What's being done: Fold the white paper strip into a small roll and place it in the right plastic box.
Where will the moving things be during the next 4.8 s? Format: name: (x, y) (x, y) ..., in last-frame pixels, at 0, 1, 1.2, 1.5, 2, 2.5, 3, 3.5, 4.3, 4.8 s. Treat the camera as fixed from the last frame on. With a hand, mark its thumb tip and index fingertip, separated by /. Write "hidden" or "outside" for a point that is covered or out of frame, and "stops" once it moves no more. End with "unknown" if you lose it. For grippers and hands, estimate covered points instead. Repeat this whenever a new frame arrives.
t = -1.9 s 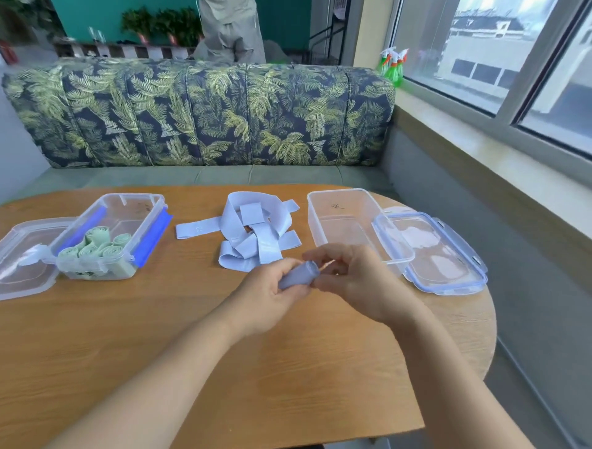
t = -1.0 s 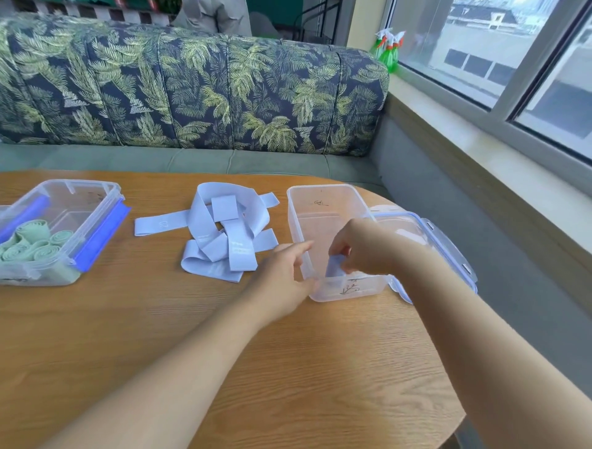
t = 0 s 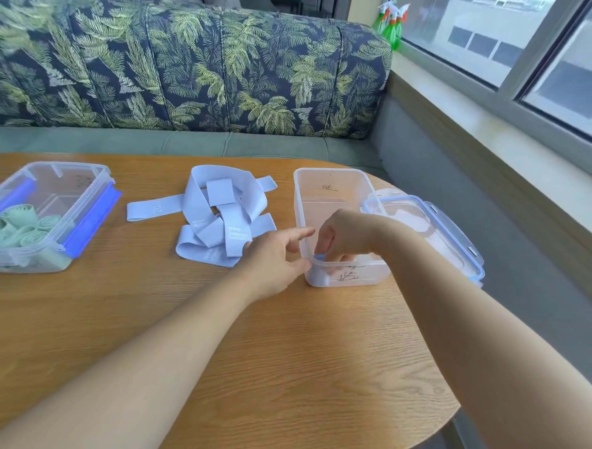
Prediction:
white paper strip: (235, 228) (235, 228) (235, 228) (235, 228) (235, 228) (235, 228) (235, 228) (235, 228) (235, 228) (217, 212)
left hand: (314, 261)/(316, 225) (311, 241)/(314, 227) (315, 241)/(308, 225) (317, 251)/(301, 240) (313, 254)/(301, 241) (316, 253)/(302, 244) (317, 247)/(302, 243) (306, 229)/(292, 237) (168, 304)/(162, 264) (165, 305)/(161, 260)
right hand: (323, 261)/(316, 256) (317, 258)/(319, 256) (316, 258)/(329, 259) (316, 258)/(331, 258) (324, 259)/(329, 260) (326, 258)/(321, 257) (325, 256)/(319, 254) (331, 242)/(326, 246) (245, 248)/(247, 259) (218, 230)/(214, 218)

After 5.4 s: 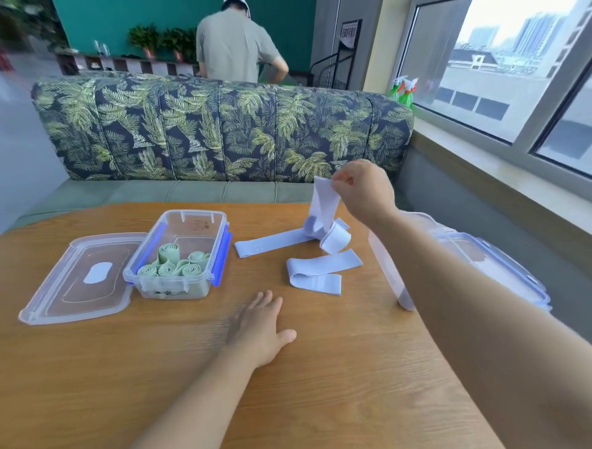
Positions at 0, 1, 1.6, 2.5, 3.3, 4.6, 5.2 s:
white paper strip: (322, 207) (356, 193) (351, 191) (339, 215) (297, 285) (308, 333) (305, 328)
looped white paper strip: (334, 238) (313, 286) (317, 270) (320, 259) stops
left hand: (293, 324)/(279, 287) (314, 293)/(289, 278) (325, 290)/(327, 270) (290, 306)/(299, 305) (277, 250)/(288, 254) (306, 273)/(296, 262) (270, 283)/(263, 267)
right hand: (338, 182)/(332, 181) (385, 108)/(378, 109) (389, 118)/(379, 121) (369, 142)/(362, 144) (334, 317)/(332, 321) (341, 370)/(331, 364) (334, 394)/(318, 390)

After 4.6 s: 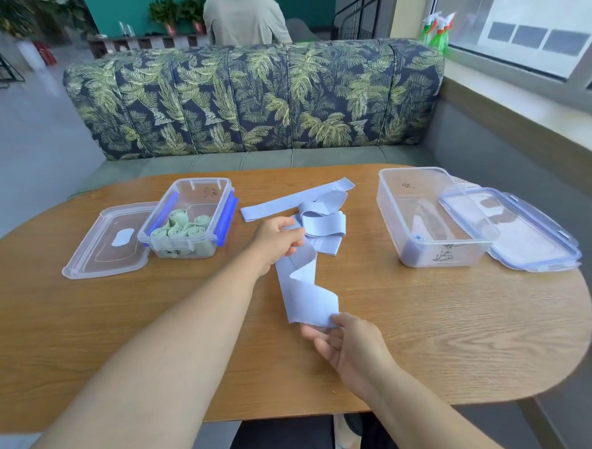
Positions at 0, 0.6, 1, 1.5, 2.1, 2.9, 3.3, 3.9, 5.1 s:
white paper strip: (302, 287) (301, 284) (290, 274) (284, 284) (285, 292) (280, 289) (278, 291) stops
left hand: (302, 232)/(295, 223) (272, 244)/(266, 229) (257, 216)/(262, 217) (271, 224)/(268, 213) (262, 223)/(263, 213) (256, 273)/(267, 253) (258, 292)/(266, 276) (291, 364)/(286, 359) (276, 343)/(279, 339)
right hand: (328, 319)/(320, 314) (317, 338)/(305, 336) (295, 334)/(289, 349) (276, 350)/(278, 366) (296, 359)/(319, 379) (311, 337)/(307, 340) (299, 344)/(296, 345) (294, 351)/(293, 353) (293, 340)/(298, 347)

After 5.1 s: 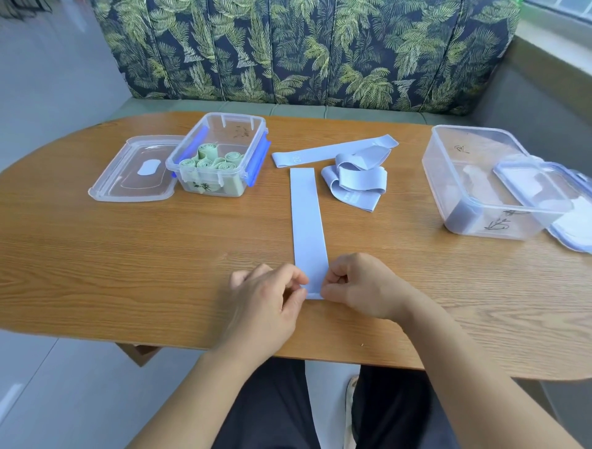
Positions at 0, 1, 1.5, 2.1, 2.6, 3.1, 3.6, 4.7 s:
left hand: (305, 288)/(308, 283) (314, 293)/(312, 296) (313, 286)/(310, 293) (316, 272)/(310, 281) (315, 288)/(308, 292) (311, 280)/(306, 285) (313, 282)/(307, 285) (314, 280)/(309, 280)
right hand: (322, 287)/(327, 294) (333, 293)/(326, 289) (325, 291)/(320, 290) (327, 285)/(325, 285) (327, 283)/(328, 288) (325, 284)/(327, 286) (325, 283)/(327, 286) (327, 278)/(324, 281)

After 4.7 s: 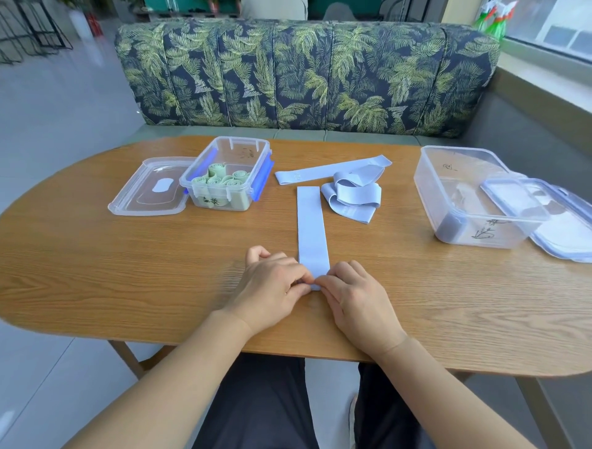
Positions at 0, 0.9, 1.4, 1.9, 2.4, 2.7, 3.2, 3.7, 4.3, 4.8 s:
left hand: (313, 284)/(309, 284) (300, 278)/(297, 281) (298, 271)/(305, 276) (303, 280)/(304, 273) (306, 272)/(303, 273) (308, 272)/(308, 266) (306, 258)/(308, 261) (306, 262)/(308, 254) (311, 278)/(312, 273) (307, 278)/(311, 277)
right hand: (326, 282)/(323, 285) (325, 282)/(325, 286) (328, 279)/(320, 277) (329, 276)/(320, 275) (323, 271)/(320, 271) (323, 264)/(319, 268) (324, 261)/(323, 259) (325, 260)/(323, 253) (329, 281)/(324, 274) (328, 286)/(325, 278)

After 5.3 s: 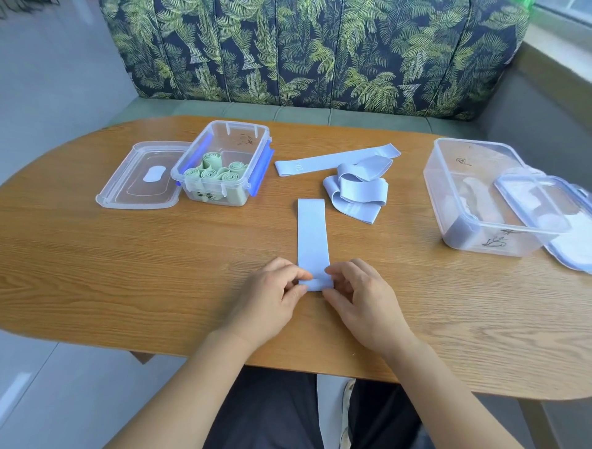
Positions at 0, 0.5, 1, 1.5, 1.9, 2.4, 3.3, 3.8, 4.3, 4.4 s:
white paper strip: (314, 246) (312, 242) (311, 239) (311, 237) (311, 233) (311, 231) (312, 229) (320, 275) stops
left hand: (305, 283)/(312, 275) (303, 281)/(308, 270) (303, 267)/(307, 255) (297, 258)/(302, 252) (303, 262)/(305, 245) (301, 246)/(304, 245) (304, 239)/(304, 239) (313, 290)/(314, 294) (313, 304)/(319, 291) (313, 297)/(319, 287)
right hand: (326, 285)/(325, 271) (328, 273)/(324, 266) (329, 270)/(326, 260) (327, 264)/(325, 253) (327, 255)/(325, 251) (325, 241)/(329, 249) (327, 244)/(324, 235) (340, 292)/(336, 284) stops

